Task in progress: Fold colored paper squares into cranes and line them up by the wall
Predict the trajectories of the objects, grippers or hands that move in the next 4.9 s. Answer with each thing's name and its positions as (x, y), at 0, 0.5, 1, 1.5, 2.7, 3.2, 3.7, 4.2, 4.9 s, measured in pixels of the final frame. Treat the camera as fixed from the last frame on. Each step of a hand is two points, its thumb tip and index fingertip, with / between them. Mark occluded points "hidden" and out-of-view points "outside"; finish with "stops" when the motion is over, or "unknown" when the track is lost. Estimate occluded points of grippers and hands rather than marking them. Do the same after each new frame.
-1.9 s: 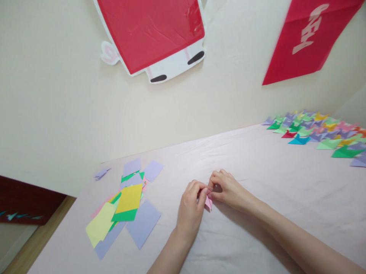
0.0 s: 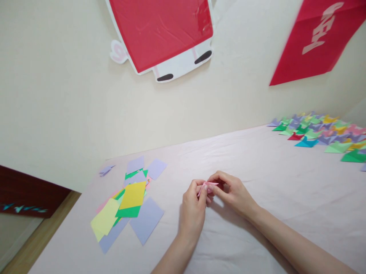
pink paper crane: (208, 186) (211, 189) (208, 194) hidden hidden (212, 192) (204, 192) (206, 194) (207, 194)
right hand: (209, 184)/(209, 187) (214, 178)/(217, 188) (209, 184)/(210, 188) (210, 184)/(210, 188) (211, 187)/(204, 174) (216, 183)/(209, 174) (216, 187)/(206, 180) (218, 191)/(211, 196) (215, 192)/(213, 195)

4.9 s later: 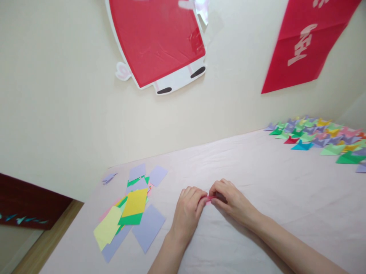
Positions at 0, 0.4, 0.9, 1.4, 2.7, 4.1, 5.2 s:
pink paper crane: (207, 199) (206, 198) (208, 200) (208, 202) (205, 191) (208, 197) (205, 195)
left hand: (206, 198)/(208, 199) (210, 201)/(207, 197) (206, 203)/(205, 204) (201, 202)/(202, 204) (206, 195)/(206, 196) (209, 196)/(210, 202) (206, 193)/(206, 201)
right hand: (215, 197)/(213, 200) (212, 197)/(210, 198) (212, 199)/(213, 204) (213, 198)/(212, 203) (209, 192)/(208, 196) (210, 192)/(212, 197) (207, 194)/(209, 202)

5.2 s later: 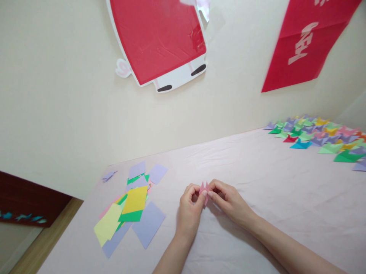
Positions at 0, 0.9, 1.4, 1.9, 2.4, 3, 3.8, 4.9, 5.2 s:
pink paper crane: (205, 193) (209, 196) (209, 195) (211, 192) (210, 187) (210, 187) (209, 189) stops
right hand: (207, 191)/(208, 199) (207, 191)/(210, 197) (208, 191)/(210, 197) (209, 187)/(215, 198) (212, 186)/(213, 191) (210, 188)/(209, 192) (210, 190)/(209, 194) (209, 193)/(210, 198) (210, 193)/(212, 199)

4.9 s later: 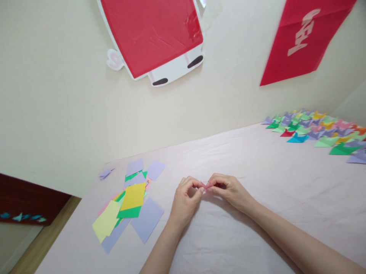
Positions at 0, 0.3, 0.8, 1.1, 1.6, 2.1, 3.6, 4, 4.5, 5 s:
pink paper crane: (206, 187) (206, 186) (211, 183) (209, 183) (209, 189) (208, 184) (205, 183) (205, 181) (215, 182) (213, 182)
left hand: (202, 188)/(204, 191) (203, 189)/(203, 191) (209, 191)/(209, 192) (210, 189)/(206, 192) (204, 187)/(204, 193) (208, 180)/(207, 187) (205, 181)/(205, 189) (204, 179)/(205, 187) (213, 185)/(214, 190) (212, 184)/(214, 188)
right hand: (207, 188)/(207, 193) (207, 188)/(210, 193) (208, 186)/(218, 189) (206, 185)/(213, 191) (208, 185)/(215, 194) (209, 183)/(214, 189) (208, 180)/(209, 188) (207, 182)/(209, 187) (210, 179)/(212, 180) (214, 173)/(211, 175)

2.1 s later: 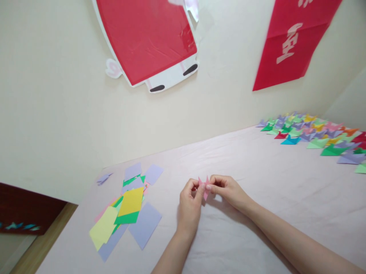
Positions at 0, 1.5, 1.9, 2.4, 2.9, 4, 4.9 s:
left hand: (205, 183)/(204, 190) (202, 184)/(202, 192) (201, 183)/(202, 190) (210, 188)/(211, 193) (209, 187)/(211, 191) (206, 183)/(206, 184) (207, 184)/(206, 187)
right hand: (205, 186)/(211, 192) (205, 184)/(206, 191) (204, 185)/(206, 190) (207, 182)/(209, 183) (210, 176)/(208, 178) (207, 180)/(209, 184) (207, 183)/(206, 186)

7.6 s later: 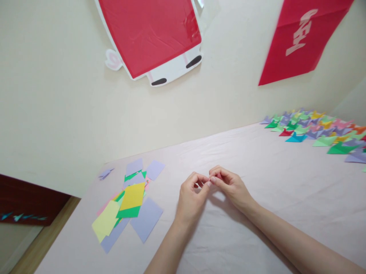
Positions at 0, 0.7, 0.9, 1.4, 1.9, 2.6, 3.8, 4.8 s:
left hand: (210, 181)/(210, 184) (209, 183)/(211, 187) (212, 184)/(212, 187) (205, 179)/(204, 185) (203, 179)/(202, 186) (208, 181)/(207, 184) (211, 185)/(205, 178) (214, 185)/(212, 191)

